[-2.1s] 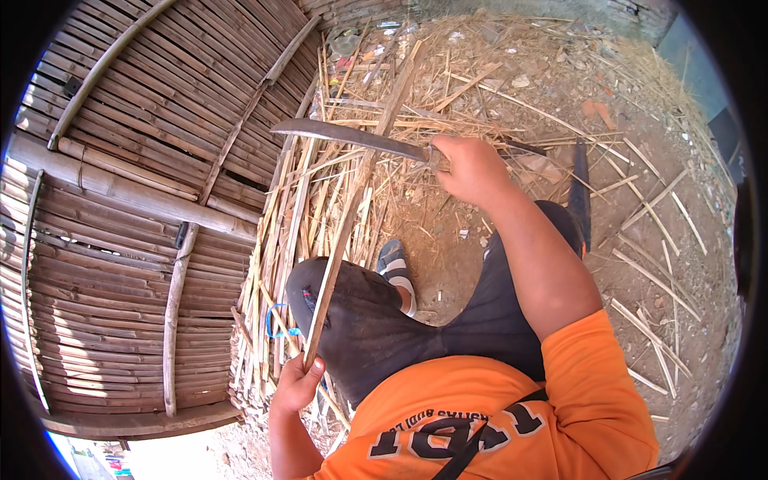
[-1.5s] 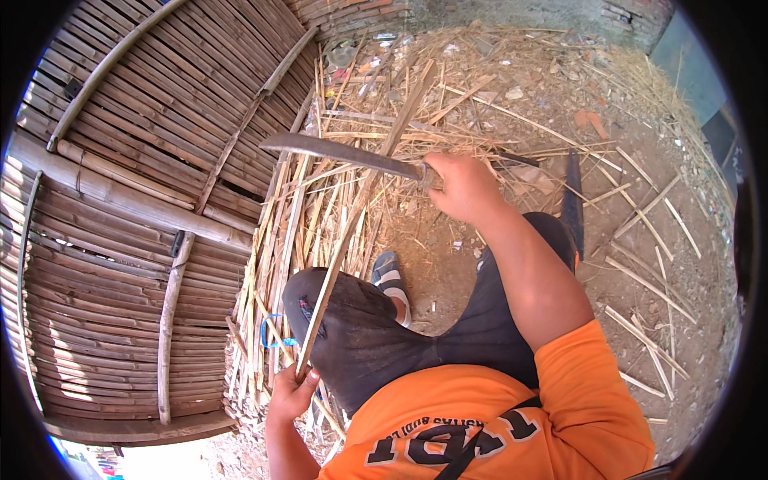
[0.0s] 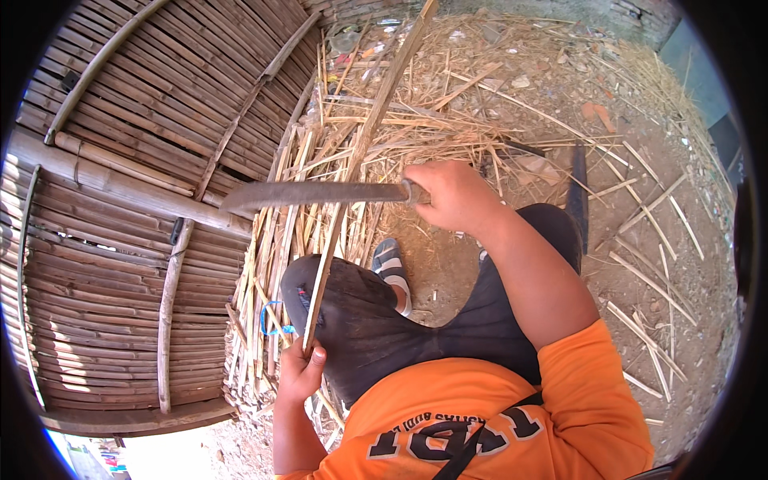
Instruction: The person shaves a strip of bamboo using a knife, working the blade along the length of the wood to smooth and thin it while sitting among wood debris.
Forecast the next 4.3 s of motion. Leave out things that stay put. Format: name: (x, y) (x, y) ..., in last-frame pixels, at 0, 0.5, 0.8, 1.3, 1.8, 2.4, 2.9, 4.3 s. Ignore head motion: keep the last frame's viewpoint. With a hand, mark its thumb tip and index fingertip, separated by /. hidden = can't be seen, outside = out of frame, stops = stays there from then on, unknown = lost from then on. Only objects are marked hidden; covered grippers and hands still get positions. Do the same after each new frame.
machete knife: (334, 192) (330, 214) (341, 176) (328, 208) (322, 209) (321, 259) (332, 253) (334, 228)
long bamboo strip: (352, 174) (352, 180) (350, 194) (344, 186) (336, 187) (351, 199) (358, 205) (354, 180)
left hand: (327, 349)/(319, 354) (330, 337)/(338, 350) (343, 327)/(340, 338) (336, 315)/(344, 336) (318, 310)/(339, 341) (327, 318)/(342, 347) (333, 327)/(339, 354) (327, 342)/(317, 355)
right hand: (420, 203)/(412, 182) (413, 213)/(408, 197) (419, 192)/(418, 179) (410, 209)/(405, 194) (407, 214)/(401, 196) (404, 222)/(400, 207) (410, 213)/(406, 201) (422, 207)/(412, 187)

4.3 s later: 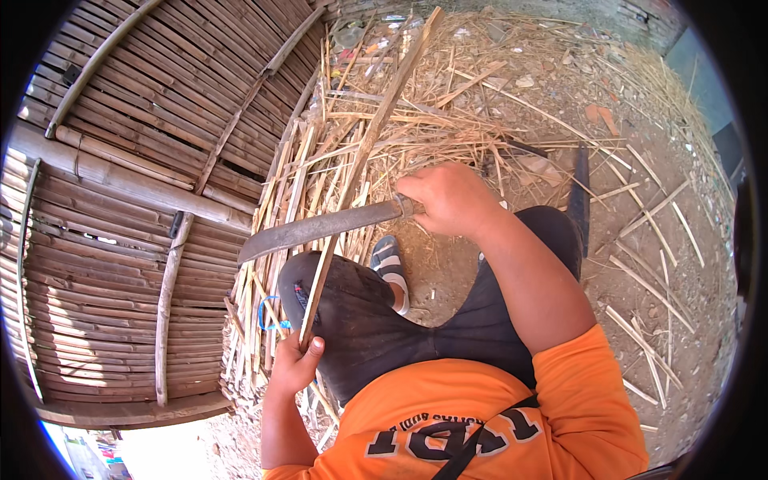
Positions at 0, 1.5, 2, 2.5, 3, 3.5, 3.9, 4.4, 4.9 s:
machete knife: (332, 223) (331, 219) (336, 216) (329, 228) (331, 227) (336, 222) (335, 215) (360, 144) (350, 140)
long bamboo strip: (355, 175) (358, 178) (359, 179) (357, 181) (359, 183) (367, 183) (359, 179) (342, 173) (323, 168)
left hand: (323, 338)/(313, 351) (313, 363)/(313, 376) (318, 363)/(316, 376) (323, 358)/(324, 372) (341, 336)/(331, 351) (344, 326)/(328, 341) (323, 321)/(306, 338) (290, 323)/(284, 341) (258, 321)/(249, 332)
right hand: (423, 204)/(413, 184) (425, 197)/(417, 179) (428, 195)/(422, 177) (422, 205)/(414, 187) (417, 208)/(410, 192) (417, 207)/(414, 198) (424, 201)/(422, 188) (439, 180)/(433, 157) (440, 178)/(433, 151)

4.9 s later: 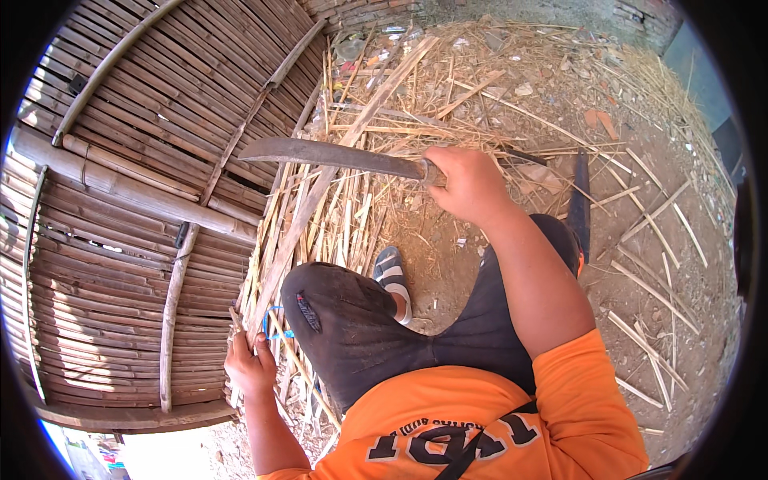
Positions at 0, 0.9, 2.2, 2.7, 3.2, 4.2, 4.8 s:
machete knife: (346, 157) (346, 164) (370, 113) (352, 182) (336, 185) (341, 165) (371, 212)
long bamboo strip: (322, 184) (354, 195) (326, 184) (312, 242) (306, 220) (271, 197) (310, 180)
left hand: (260, 332)/(252, 342) (292, 351)/(303, 374) (261, 329)/(271, 359) (286, 255)/(261, 272) (291, 224)/(267, 235) (123, 184)/(172, 156) (186, 109)/(187, 133)
right hand: (433, 191)/(425, 166) (432, 191)/(430, 171) (420, 152)/(425, 132) (373, 221)/(380, 210) (364, 223)/(368, 209) (365, 207)/(371, 195) (394, 235)/(397, 231)

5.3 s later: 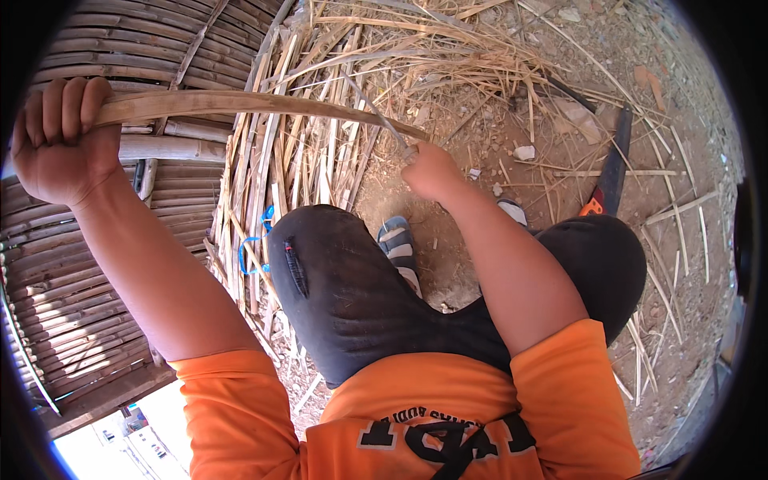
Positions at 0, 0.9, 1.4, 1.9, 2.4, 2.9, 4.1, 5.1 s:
machete knife: (382, 118) (394, 122) (357, 132) (365, 127) (399, 154) (389, 138) (352, 143) (380, 148)
long bamboo strip: (264, 103) (260, 116) (264, 118) (269, 120) (269, 127) (261, 135) (260, 155) (263, 158)
right hand: (404, 171)/(406, 159) (412, 175)/(416, 169) (401, 181)/(404, 170) (392, 187)/(395, 172) (405, 187)/(412, 179) (399, 191)/(407, 182) (387, 194)/(393, 181) (407, 199)/(411, 190)

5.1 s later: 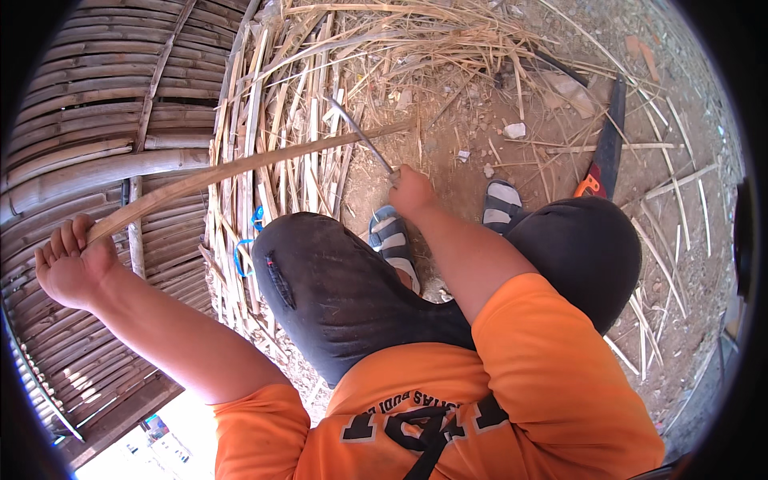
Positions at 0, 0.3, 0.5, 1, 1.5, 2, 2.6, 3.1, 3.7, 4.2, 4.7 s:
machete knife: (364, 137) (344, 140) (389, 143) (392, 138) (370, 138) (341, 150) (346, 142) (334, 154) (362, 148) (408, 148) (414, 146)
left hand: (41, 248)/(56, 261) (45, 252)/(60, 268) (42, 242)/(59, 261) (47, 248)/(62, 273) (50, 260)/(66, 281) (50, 263)/(67, 286) (49, 261)/(64, 285) (52, 266)/(70, 287) (48, 261)/(66, 286) (52, 259)/(69, 280) (56, 257)/(73, 277)
right hand: (396, 187)/(400, 177) (387, 190)/(390, 177) (406, 188)/(412, 177) (406, 184)/(415, 174) (400, 190)/(404, 181) (386, 191)/(390, 181) (388, 191)/(393, 178) (386, 197)/(388, 182) (401, 196)/(410, 185) (418, 193)/(427, 186) (420, 195)/(431, 185)

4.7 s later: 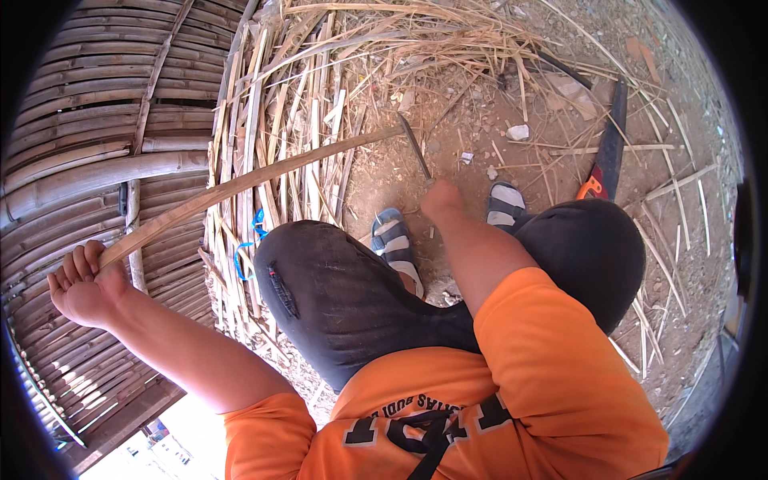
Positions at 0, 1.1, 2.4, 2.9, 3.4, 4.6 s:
machete knife: (416, 148) (426, 135) (560, 2) (565, 2) outside outside
long bamboo strip: (245, 181) (189, 212) hidden hidden hidden hidden
left hand: (53, 269)/(71, 289) (72, 395)/(91, 404) (328, 260)/(308, 252) (323, 255)/(315, 252) (296, 258)/(285, 253) (288, 258)/(279, 254)
right hand: (423, 198)/(433, 187) (429, 165)/(439, 154) (559, 93)/(571, 95) (566, 90)/(575, 97) (545, 92)/(550, 92) (534, 84)/(543, 89)

